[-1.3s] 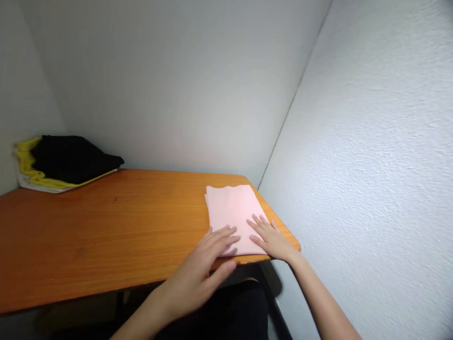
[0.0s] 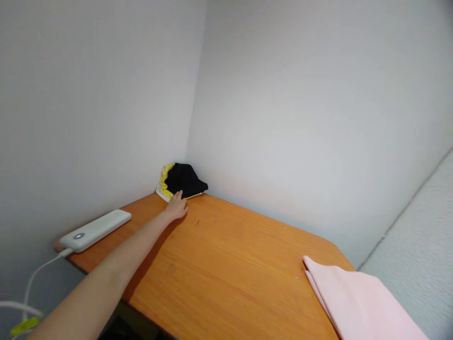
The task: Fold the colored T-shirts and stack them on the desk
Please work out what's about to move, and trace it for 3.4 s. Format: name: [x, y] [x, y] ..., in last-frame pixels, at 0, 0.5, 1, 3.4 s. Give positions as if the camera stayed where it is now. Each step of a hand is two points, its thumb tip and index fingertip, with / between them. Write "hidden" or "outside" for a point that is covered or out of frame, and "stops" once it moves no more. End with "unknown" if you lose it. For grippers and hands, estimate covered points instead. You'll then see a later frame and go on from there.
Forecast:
black T-shirt with round logo: [184, 178] [187, 178] [221, 262] outside
left hand: [195, 207]/[194, 198] [194, 187]/[192, 182] [204, 255]/[191, 269] [180, 169]/[172, 161]

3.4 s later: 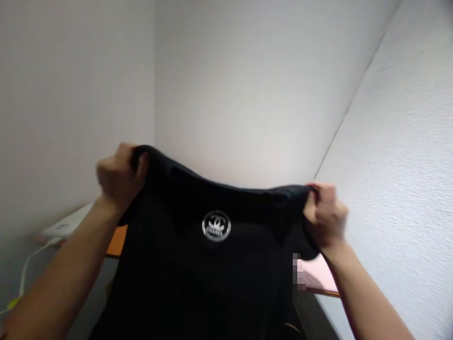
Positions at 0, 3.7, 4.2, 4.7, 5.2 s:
black T-shirt with round logo: [211, 260] hidden [197, 240] [197, 241] [203, 232]
left hand: [156, 151]/[147, 147] [164, 215]/[163, 223] [181, 199]/[178, 197] [202, 198]/[200, 200] [203, 213]/[203, 204]

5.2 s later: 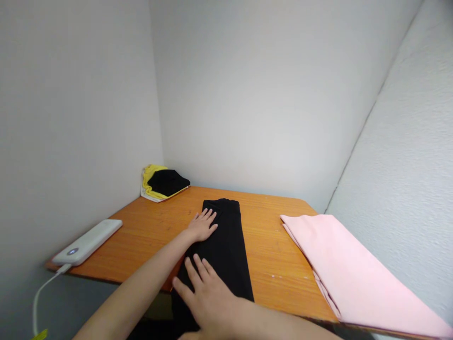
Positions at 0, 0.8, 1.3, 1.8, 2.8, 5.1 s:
black T-shirt with round logo: [219, 253] [215, 271] [214, 305] [220, 256] [364, 265] [377, 288]
black WE11DONE heart T-shirt: [167, 181] [167, 181] [167, 181] [167, 181] [167, 181] [214, 262]
left hand: [218, 225]/[216, 214] [185, 307]/[181, 298] unknown
right hand: outside/[172, 279] [273, 318]/[242, 295] [263, 316]/[247, 309] [239, 262]/[251, 268] [399, 274]/[390, 257] [332, 271]/[322, 261]

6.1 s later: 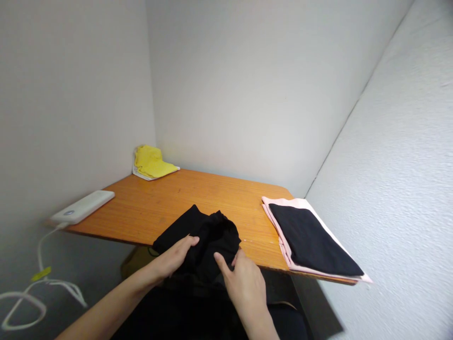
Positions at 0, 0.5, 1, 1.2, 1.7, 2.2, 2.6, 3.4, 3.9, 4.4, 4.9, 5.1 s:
black WE11DONE heart T-shirt: [202, 244] [212, 250] [207, 249] [214, 235] [209, 228] [208, 226] [207, 224] [173, 231] [178, 230] [181, 228] [179, 228] [181, 223]
right hand: [221, 256]/[231, 265] [305, 230]/[302, 218] [292, 173]/[296, 158] [259, 176]/[264, 164] [224, 221]/[229, 210] [253, 202]/[256, 203] [257, 198]/[259, 204] [169, 186]/[173, 186] [182, 184]/[180, 181] [169, 209]/[180, 192] [157, 216]/[168, 201] [143, 234]/[164, 208]

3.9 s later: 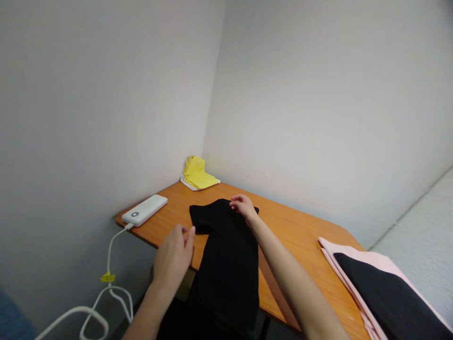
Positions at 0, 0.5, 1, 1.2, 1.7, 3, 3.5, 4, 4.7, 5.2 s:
black WE11DONE heart T-shirt: [228, 260] [230, 255] [232, 257] [237, 252] [248, 257] [249, 258] [347, 279] [444, 338] [395, 286] [395, 286]
left hand: [193, 230]/[188, 238] [199, 209]/[191, 207] [210, 197]/[206, 202] [227, 202]/[223, 204] [239, 226]/[240, 217] [223, 240]/[215, 238] [288, 238]/[281, 243] [421, 329]/[380, 289] [225, 205]/[222, 199] [210, 183]/[208, 178]
right hand: [231, 203]/[229, 200] [217, 230]/[227, 212] [210, 238]/[217, 220] [199, 259]/[214, 229] [208, 339]/[209, 265] [260, 256]/[273, 260] [351, 273]/[334, 241] outside/[441, 310] [385, 313]/[387, 277] unknown

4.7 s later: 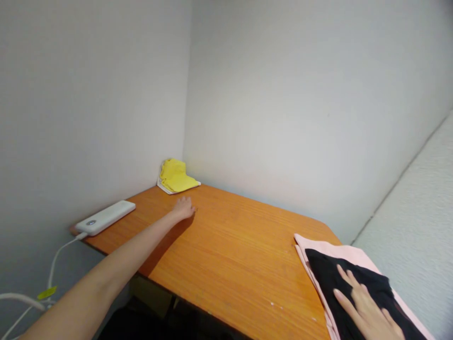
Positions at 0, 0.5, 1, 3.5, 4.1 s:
yellow T-shirt: [176, 177] [176, 172] [198, 220] [236, 301] [223, 260]
left hand: [198, 208]/[196, 201] [184, 185]/[182, 181] [196, 207]/[187, 220] [154, 129]/[147, 121] [206, 227]/[207, 218]

